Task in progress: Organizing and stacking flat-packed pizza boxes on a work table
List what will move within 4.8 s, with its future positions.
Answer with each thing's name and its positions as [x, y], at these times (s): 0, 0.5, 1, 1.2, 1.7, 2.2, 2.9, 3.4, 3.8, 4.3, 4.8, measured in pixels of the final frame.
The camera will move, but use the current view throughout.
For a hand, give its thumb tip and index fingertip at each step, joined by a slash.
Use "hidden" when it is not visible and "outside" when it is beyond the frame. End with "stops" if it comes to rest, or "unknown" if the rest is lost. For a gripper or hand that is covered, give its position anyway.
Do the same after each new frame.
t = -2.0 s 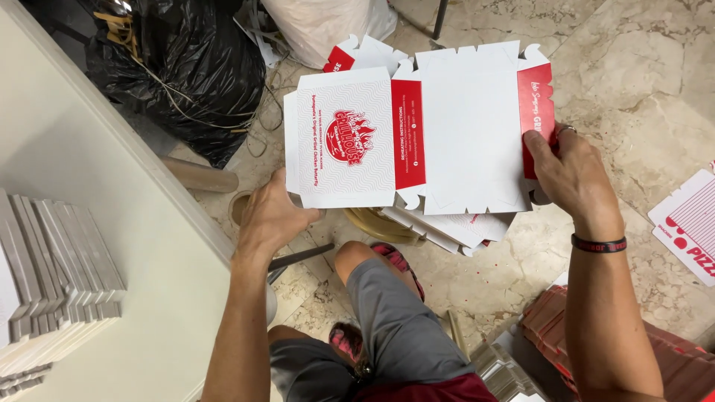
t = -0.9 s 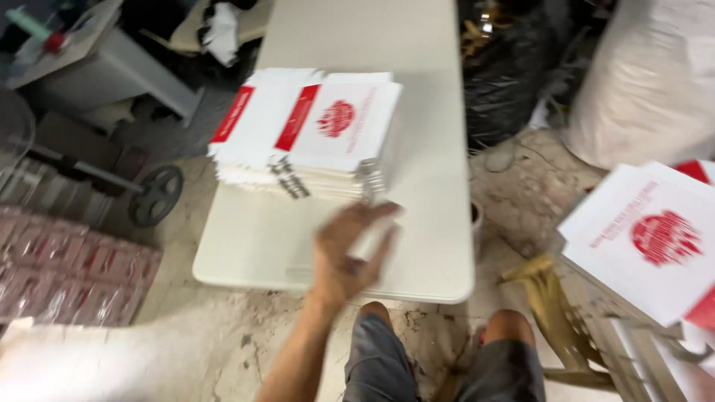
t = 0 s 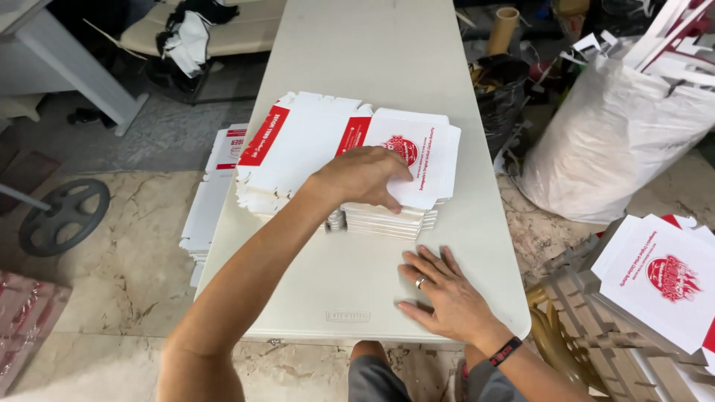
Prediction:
thin bundle of flat white-and-red boxes: [346, 140] [350, 148] [350, 147] [351, 146] [351, 146] [351, 146] [350, 148] [230, 105] [366, 373] [376, 294] [500, 246]
left hand: [396, 213]/[407, 183] [400, 199]/[391, 198] [399, 190]/[408, 185] [400, 191]/[407, 187] [398, 193]/[408, 189] [399, 192]/[404, 191] [397, 202]/[406, 189] [352, 103]/[406, 46] [324, 152]/[336, 103] [234, 283]/[230, 240] [392, 246]/[373, 221]
right hand: [400, 306]/[402, 269] [398, 304]/[403, 264] [398, 303]/[403, 265] [398, 303]/[403, 265] [398, 303]/[402, 265] [398, 303]/[403, 266] [398, 303]/[402, 266] [424, 275]/[417, 260] [487, 313]/[422, 328] [569, 311]/[558, 296] outside

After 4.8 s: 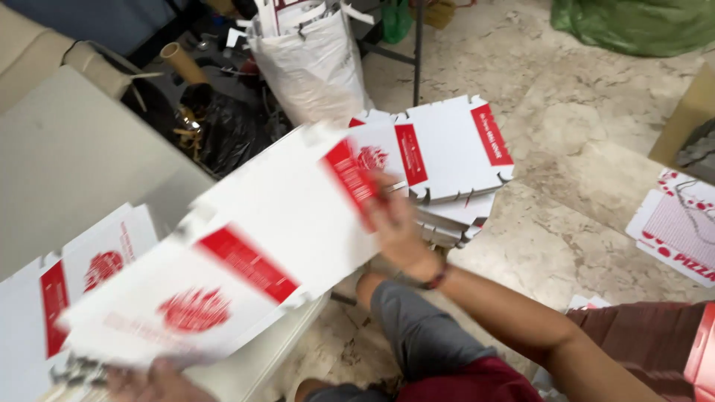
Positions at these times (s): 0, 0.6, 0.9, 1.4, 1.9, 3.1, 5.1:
thin bundle of flat white-and-red boxes: [240, 255] [418, 156] [416, 154] [414, 154] [416, 152] [403, 153] [403, 153]
thick bundle of flat white-and-red boxes: [61, 293] [61, 293] [61, 293] [61, 293] [61, 293] hidden [107, 271]
left hand: [164, 340]/[122, 344] [359, 176]/[321, 170] [370, 213]/[338, 184] [353, 212]/[334, 194] [363, 177]/[344, 139] [366, 86]/[368, 95] outside
right hand: [372, 196]/[366, 173] [496, 135]/[511, 124] [478, 136]/[499, 127] [486, 140]/[500, 131] [455, 124]/[452, 110] [419, 149]/[416, 136] [385, 259]/[379, 235]

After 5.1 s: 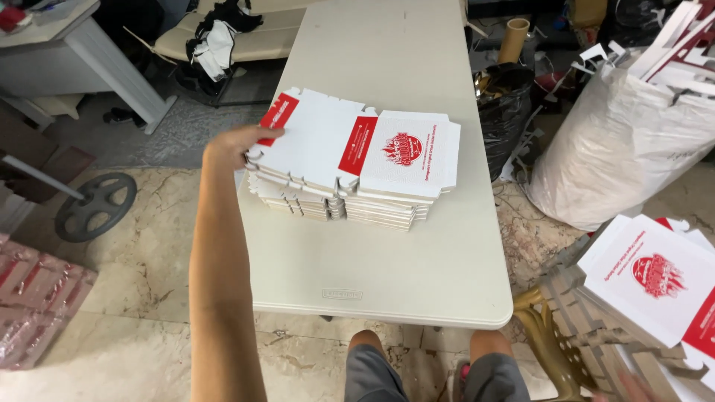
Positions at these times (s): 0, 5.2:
right hand: [580, 375]/[596, 349] outside

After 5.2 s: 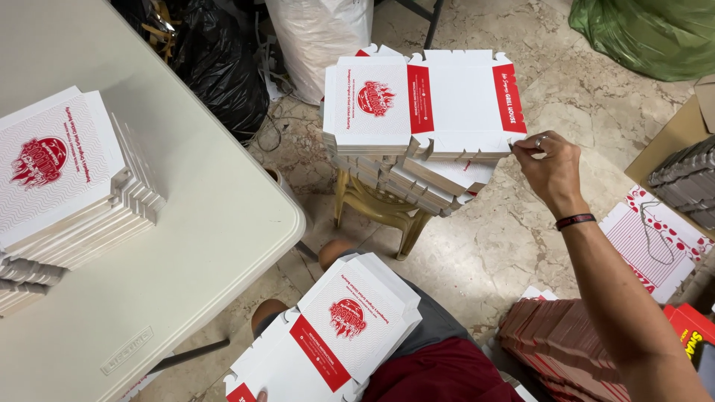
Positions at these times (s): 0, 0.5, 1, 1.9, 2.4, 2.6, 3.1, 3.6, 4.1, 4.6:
thick bundle of flat white-and-red boxes: hidden hidden [325, 349] [326, 360] [338, 373] [322, 398] [341, 400] outside outside outside
right hand: [518, 147]/[516, 142] [518, 147]/[520, 145] [518, 156]/[519, 150] [289, 338]/[321, 298] [285, 362]/[317, 327] [265, 388]/[301, 356] [284, 360]/[276, 334] [372, 394]/[343, 392] [369, 394]/[351, 397] [348, 349]/[332, 360]

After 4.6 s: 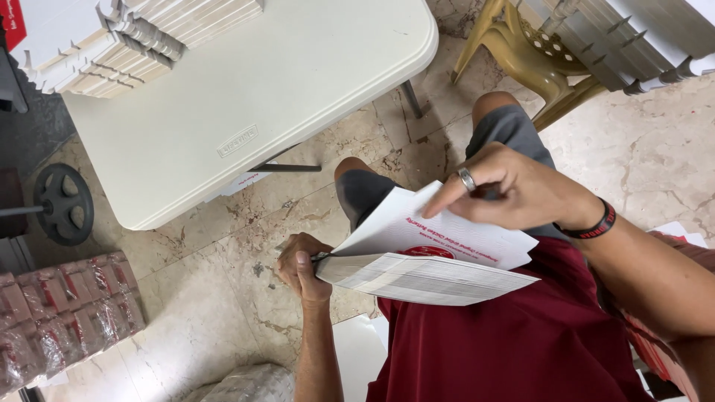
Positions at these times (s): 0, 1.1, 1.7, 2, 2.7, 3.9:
thick bundle of flat white-and-red boxes: [416, 259] [408, 260] [411, 259] [405, 259] [406, 258] [402, 248]
right hand: [446, 211]/[424, 215] [448, 278]/[414, 235] [451, 261]/[412, 226] [445, 258]/[412, 234] [437, 242]/[405, 201] [430, 212]/[400, 213]

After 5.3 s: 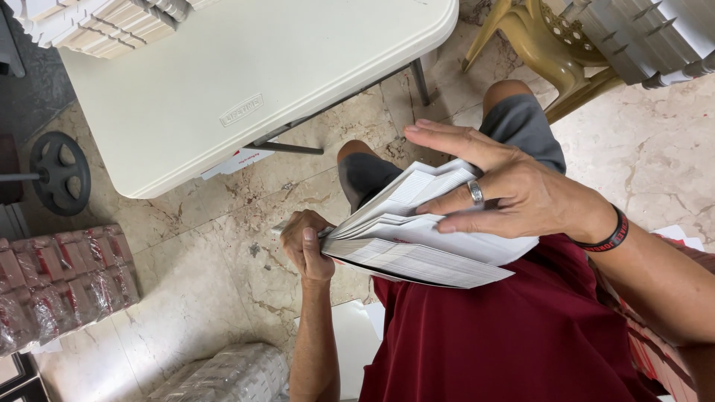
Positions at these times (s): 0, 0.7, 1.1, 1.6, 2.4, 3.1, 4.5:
right hand: [440, 231]/[419, 211] [440, 258]/[412, 206] [439, 244]/[412, 204] [435, 264]/[408, 209] [426, 234]/[407, 209] [431, 254]/[405, 214] [431, 265]/[401, 207]

